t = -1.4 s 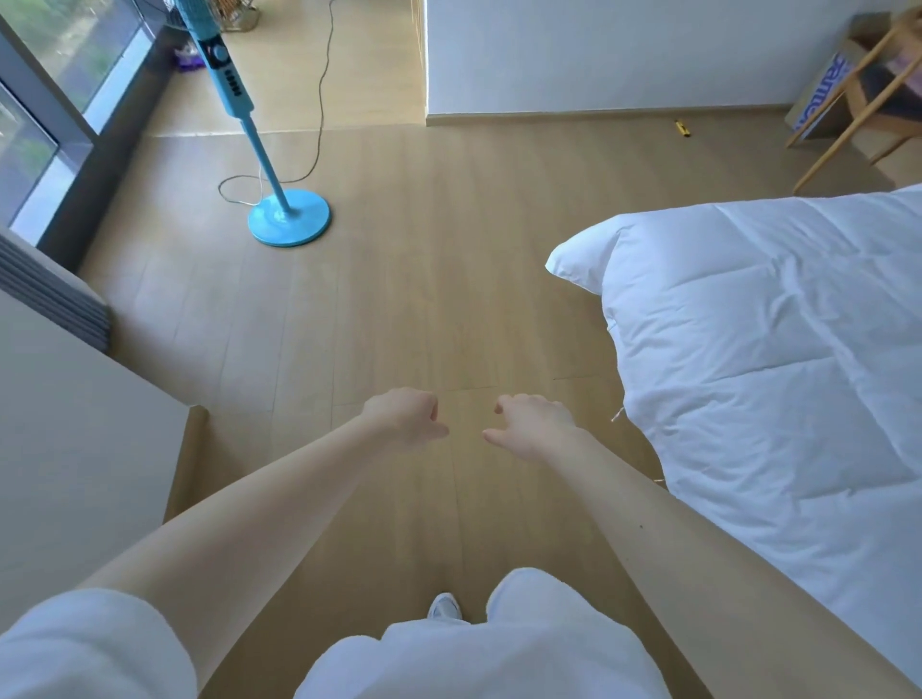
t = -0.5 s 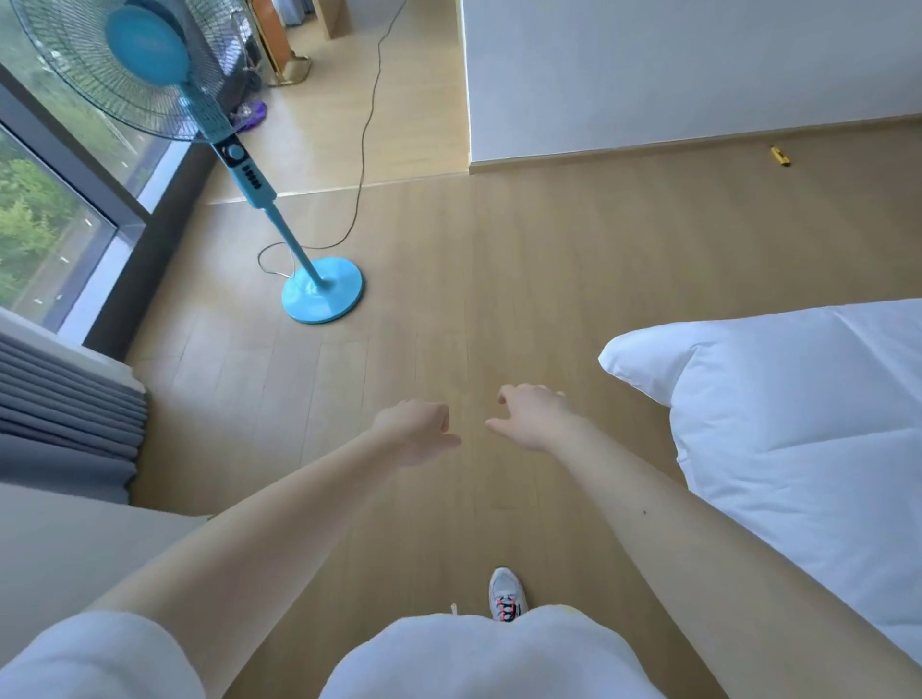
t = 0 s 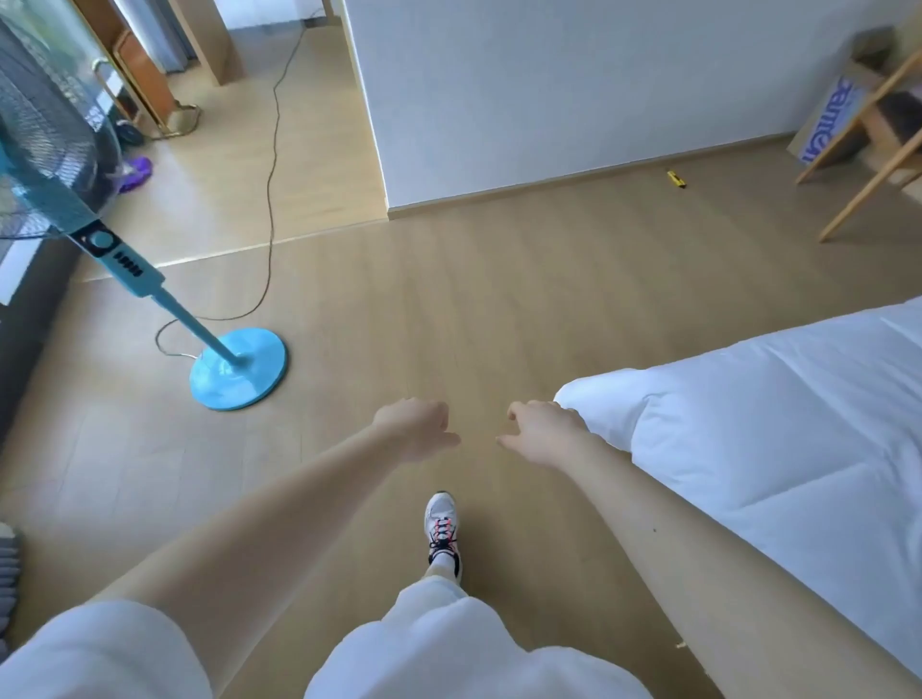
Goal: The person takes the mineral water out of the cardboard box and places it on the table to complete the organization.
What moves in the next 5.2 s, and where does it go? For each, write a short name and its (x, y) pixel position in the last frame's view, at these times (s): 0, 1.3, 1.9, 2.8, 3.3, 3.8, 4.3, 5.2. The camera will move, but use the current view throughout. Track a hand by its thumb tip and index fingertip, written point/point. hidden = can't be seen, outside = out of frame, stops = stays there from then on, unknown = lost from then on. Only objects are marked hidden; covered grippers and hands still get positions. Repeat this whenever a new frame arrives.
left hand: (453, 431)/(438, 424) (516, 152)/(508, 153) (587, 108)/(580, 111) (661, 68)/(656, 73) (746, 40)/(741, 45) (824, 38)/(818, 42) (874, 21)/(868, 28) outside
right hand: (499, 433)/(514, 417) (540, 156)/(552, 161) (607, 115)/(620, 122) (682, 72)/(696, 83) (764, 47)/(777, 57) (841, 44)/(854, 55) (891, 21)/(902, 32) outside

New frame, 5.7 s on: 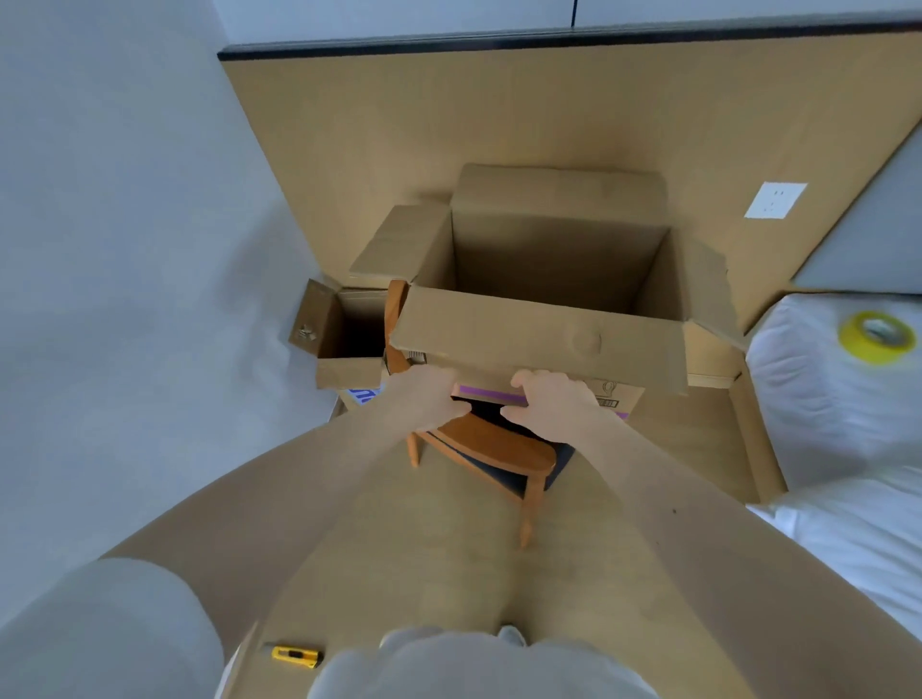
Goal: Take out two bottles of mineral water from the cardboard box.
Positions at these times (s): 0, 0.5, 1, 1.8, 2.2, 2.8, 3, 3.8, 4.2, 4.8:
green-label water bottle: hidden hidden (493, 319) (493, 319) (491, 319) (488, 328) (486, 331) (504, 335) stops
red-and-white-label water bottle with white cap: hidden hidden hidden (485, 350) (485, 350) (485, 344) (491, 338) (519, 336) (519, 336) (517, 347)
left hand: (466, 396)/(460, 380) (507, 272)/(499, 267) (507, 229)/(502, 224) (494, 302)/(489, 285) (487, 323)/(486, 303) (473, 321)/(478, 306) (474, 330)/(476, 313) (498, 331)/(494, 316) (492, 332)/(489, 319) (486, 333)/(486, 318)
right hand: (502, 404)/(515, 384) (541, 292)/(554, 280) (534, 252)/(548, 245) (530, 318)/(537, 311) (519, 347)/(518, 335) (511, 347)/(510, 343) (515, 342)/(515, 336) (545, 336)/(539, 325) (529, 325)/(537, 341) (515, 331)/(547, 352)

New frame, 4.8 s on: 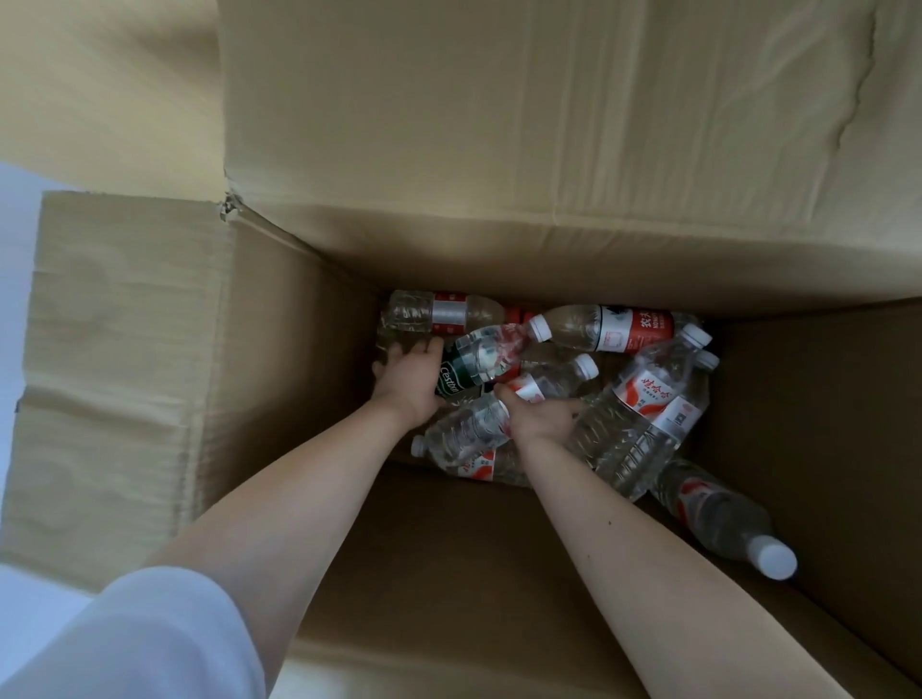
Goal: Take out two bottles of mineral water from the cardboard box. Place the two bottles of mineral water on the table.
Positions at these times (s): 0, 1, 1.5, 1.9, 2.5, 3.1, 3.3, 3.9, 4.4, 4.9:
green-label water bottle: (467, 362) (475, 343) (558, 361) outside hidden hidden hidden hidden outside outside
red-and-white-label water bottle with white cap: (504, 409) (570, 409) outside hidden hidden hidden hidden hidden hidden hidden
left hand: (441, 400)/(439, 340) (456, 419)/(441, 337) (530, 546)/(508, 391) unknown
right hand: (499, 382)/(561, 401) (527, 404)/(640, 344) (709, 623)/outside unknown

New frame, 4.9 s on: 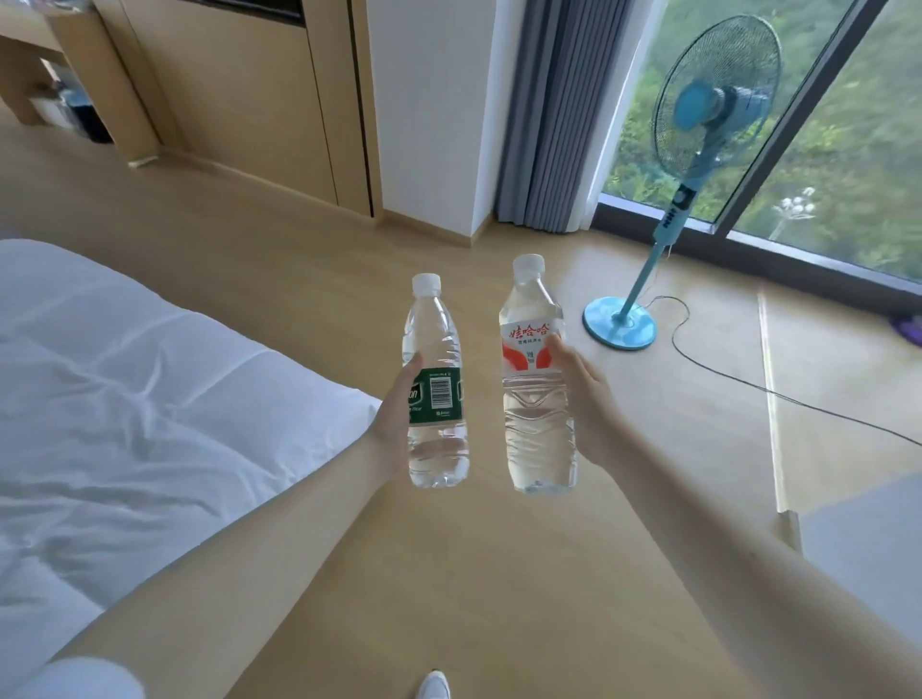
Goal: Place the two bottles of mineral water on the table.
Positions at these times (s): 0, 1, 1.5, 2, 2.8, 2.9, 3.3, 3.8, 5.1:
green-label water bottle: (434, 385) (521, 217) (510, 196) (417, 142) (307, 121) (301, 114) (273, 116) (201, 97) (100, 68)
red-and-white-label water bottle with white cap: (536, 379) (584, 202) (566, 180) (467, 121) (344, 90) (336, 85) (305, 82) (233, 67) (124, 38)
left hand: (429, 356)/(459, 391) (510, 194)/(535, 217) (506, 173)/(520, 200) (409, 125)/(429, 147) (295, 104)/(317, 127) (288, 100)/(310, 118) (261, 97)/(279, 123) (188, 82)/(210, 102) (85, 54)/(112, 74)
right hand: (543, 335)/(520, 353) (582, 183)/(573, 185) (563, 156)/(552, 168) (458, 100)/(454, 113) (333, 74)/(331, 85) (325, 68)/(323, 80) (294, 66)/(292, 79) (219, 51)/(220, 62) (109, 24)/(111, 33)

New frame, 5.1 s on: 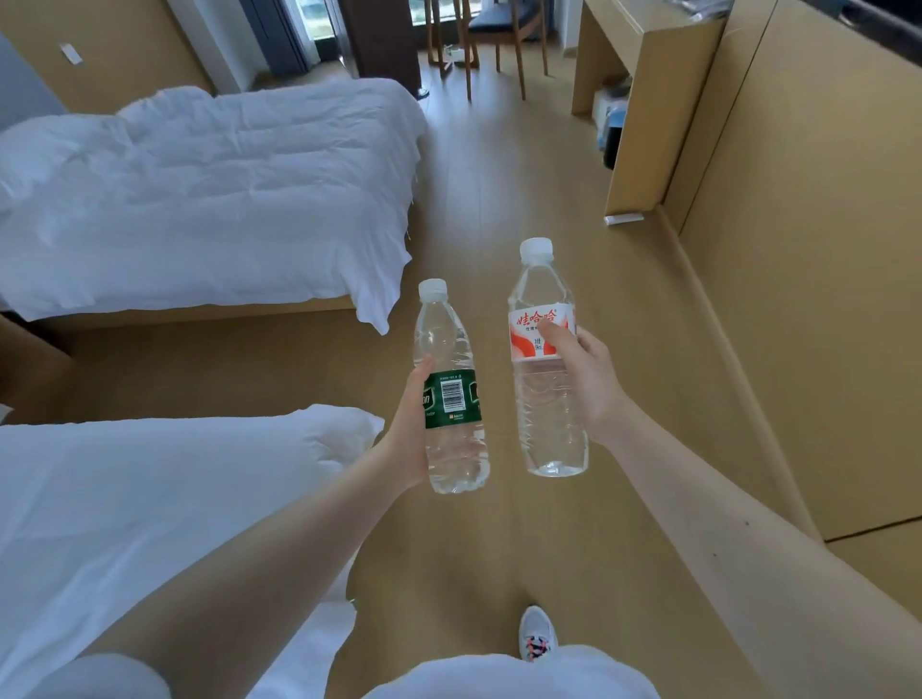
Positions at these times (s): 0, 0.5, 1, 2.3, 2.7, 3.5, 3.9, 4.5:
green-label water bottle: (449, 391) (475, 314) (443, 204) (486, 94) (481, 76) (484, 24) outside outside
red-and-white-label water bottle with white cap: (546, 363) (555, 290) (497, 192) (528, 75) (516, 62) (512, 7) outside outside
left hand: (437, 362)/(478, 391) (466, 286)/(497, 320) (436, 180)/(457, 209) (483, 72)/(495, 105) (477, 56)/(491, 86) (480, 7)/(492, 31) outside/(510, 2) outside
right hand: (536, 323)/(529, 334) (546, 255)/(537, 269) (488, 162)/(491, 186) (524, 49)/(520, 68) (511, 41)/(510, 55) outside outside outside

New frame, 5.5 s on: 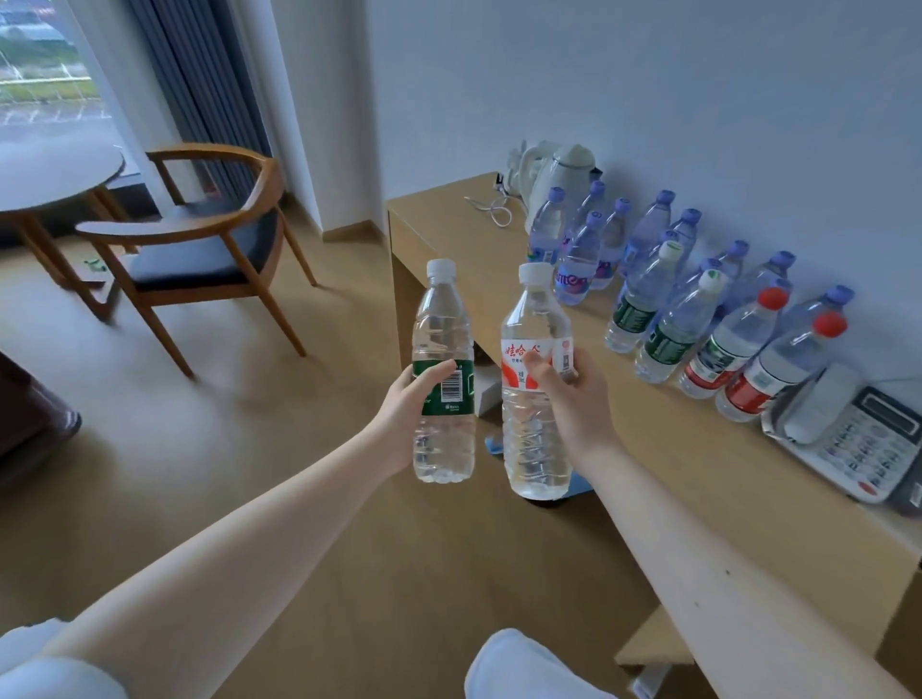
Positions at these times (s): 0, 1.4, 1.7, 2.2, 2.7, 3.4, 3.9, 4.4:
green-label water bottle: (444, 376) (550, 208) (549, 237) (558, 254) (558, 254) (556, 256) (556, 256) hidden
red-and-white-label water bottle with white cap: (536, 385) (593, 248) (597, 273) (601, 277) (600, 278) (599, 279) (599, 279) hidden
left hand: (453, 367)/(452, 369) (556, 235)/(550, 206) (553, 261)/(546, 241) (558, 280)/(551, 259) (552, 282)/(551, 257) (531, 299)/(532, 296) (602, 452)/(605, 443) outside
right hand: (521, 355)/(531, 354) (572, 239)/(607, 240) (578, 261)/(609, 267) (584, 270)/(615, 271) (576, 272)/(615, 276) (574, 288)/(611, 300) (654, 479)/(707, 513) outside

